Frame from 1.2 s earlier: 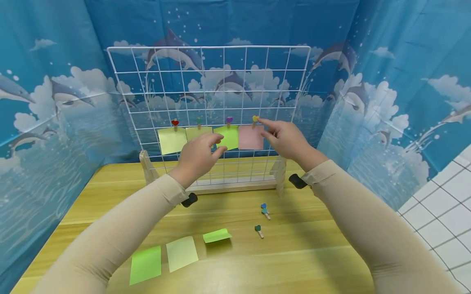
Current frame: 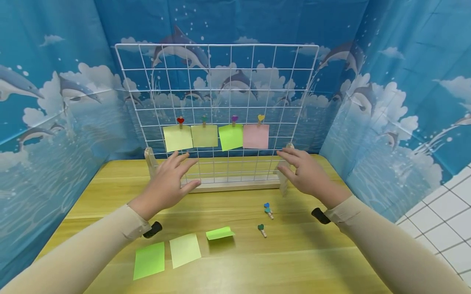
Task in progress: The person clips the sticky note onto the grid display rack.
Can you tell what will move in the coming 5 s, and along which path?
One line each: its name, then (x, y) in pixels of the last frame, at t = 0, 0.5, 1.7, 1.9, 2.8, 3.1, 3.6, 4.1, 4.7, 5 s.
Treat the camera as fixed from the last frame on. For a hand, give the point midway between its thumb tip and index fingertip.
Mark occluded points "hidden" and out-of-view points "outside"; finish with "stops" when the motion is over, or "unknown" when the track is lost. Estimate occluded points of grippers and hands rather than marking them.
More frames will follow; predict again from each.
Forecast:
right hand: (285, 160) (282, 171) (280, 182) (279, 184) (272, 204) (271, 206) (271, 207) (271, 210) stops

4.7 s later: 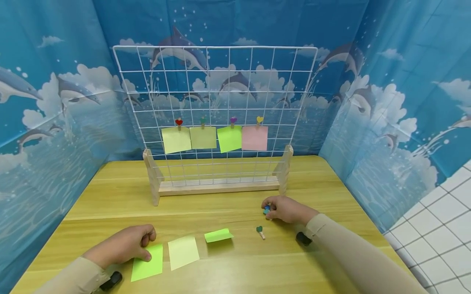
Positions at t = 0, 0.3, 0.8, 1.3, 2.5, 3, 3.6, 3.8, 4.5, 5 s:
bright green square sticky note: (147, 262) (148, 262) (147, 259) (147, 259) (144, 249) (151, 237) (161, 225) (166, 220) (191, 196) (214, 178)
blue heart clothespin: (267, 209) (268, 208) (268, 208) (269, 208) (273, 207) (274, 207) (274, 206) (275, 206) (276, 209) (286, 208)
left hand: (159, 250) (160, 250) (159, 250) (157, 250) (157, 237) (160, 222) (167, 216) (172, 211) (193, 189) (216, 171)
right hand: (270, 213) (270, 212) (271, 213) (273, 212) (278, 211) (278, 210) (279, 207) (279, 207) (282, 209) (291, 207)

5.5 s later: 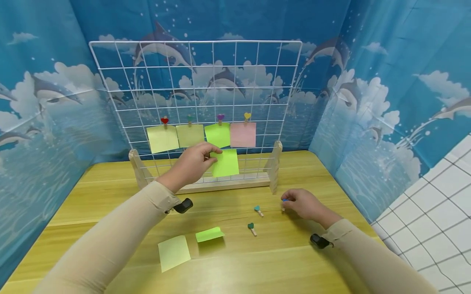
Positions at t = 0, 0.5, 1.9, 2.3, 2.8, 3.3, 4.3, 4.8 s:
bright green square sticky note: (225, 163) (245, 153) (270, 137) stops
blue heart clothespin: (284, 203) (287, 203) (292, 198) (294, 196) (296, 191) (296, 189) (296, 188) (297, 168)
left hand: (227, 157) (246, 148) (273, 131) (274, 126) (273, 120) stops
right hand: (288, 203) (292, 203) (297, 199) (298, 197) (301, 192) (301, 189) (302, 188) (305, 167)

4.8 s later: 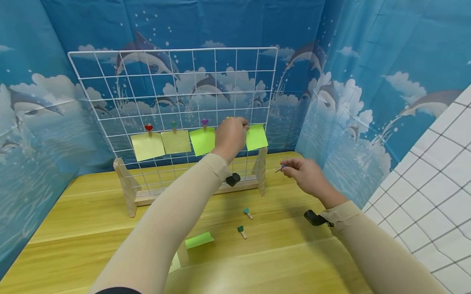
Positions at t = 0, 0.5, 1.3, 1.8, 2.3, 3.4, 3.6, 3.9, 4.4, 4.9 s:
blue heart clothespin: (281, 168) (272, 132) (262, 123) stops
right hand: (289, 167) (281, 131) (272, 120) (270, 121) (269, 121) (268, 121) stops

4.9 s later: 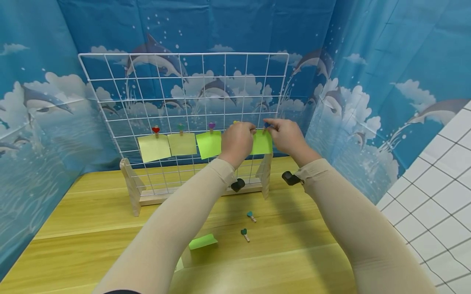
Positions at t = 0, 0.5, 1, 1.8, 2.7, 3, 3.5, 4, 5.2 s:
left hand: (263, 129) (263, 129) (263, 129) (256, 137) (213, 176) (200, 184) (182, 199) (177, 206) (176, 221)
right hand: (272, 122) (271, 123) (272, 123) (270, 124) (269, 123) (269, 124) (272, 142) (266, 164) (254, 197)

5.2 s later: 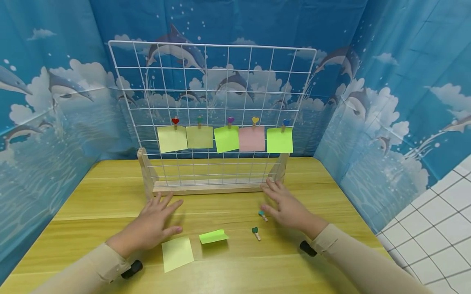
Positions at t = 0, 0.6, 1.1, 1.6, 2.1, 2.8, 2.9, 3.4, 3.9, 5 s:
left hand: (190, 214) (189, 219) (190, 223) (188, 232) (184, 239) (181, 246) stops
right hand: (268, 195) (265, 201) (266, 204) (266, 209) (267, 211) (267, 215) stops

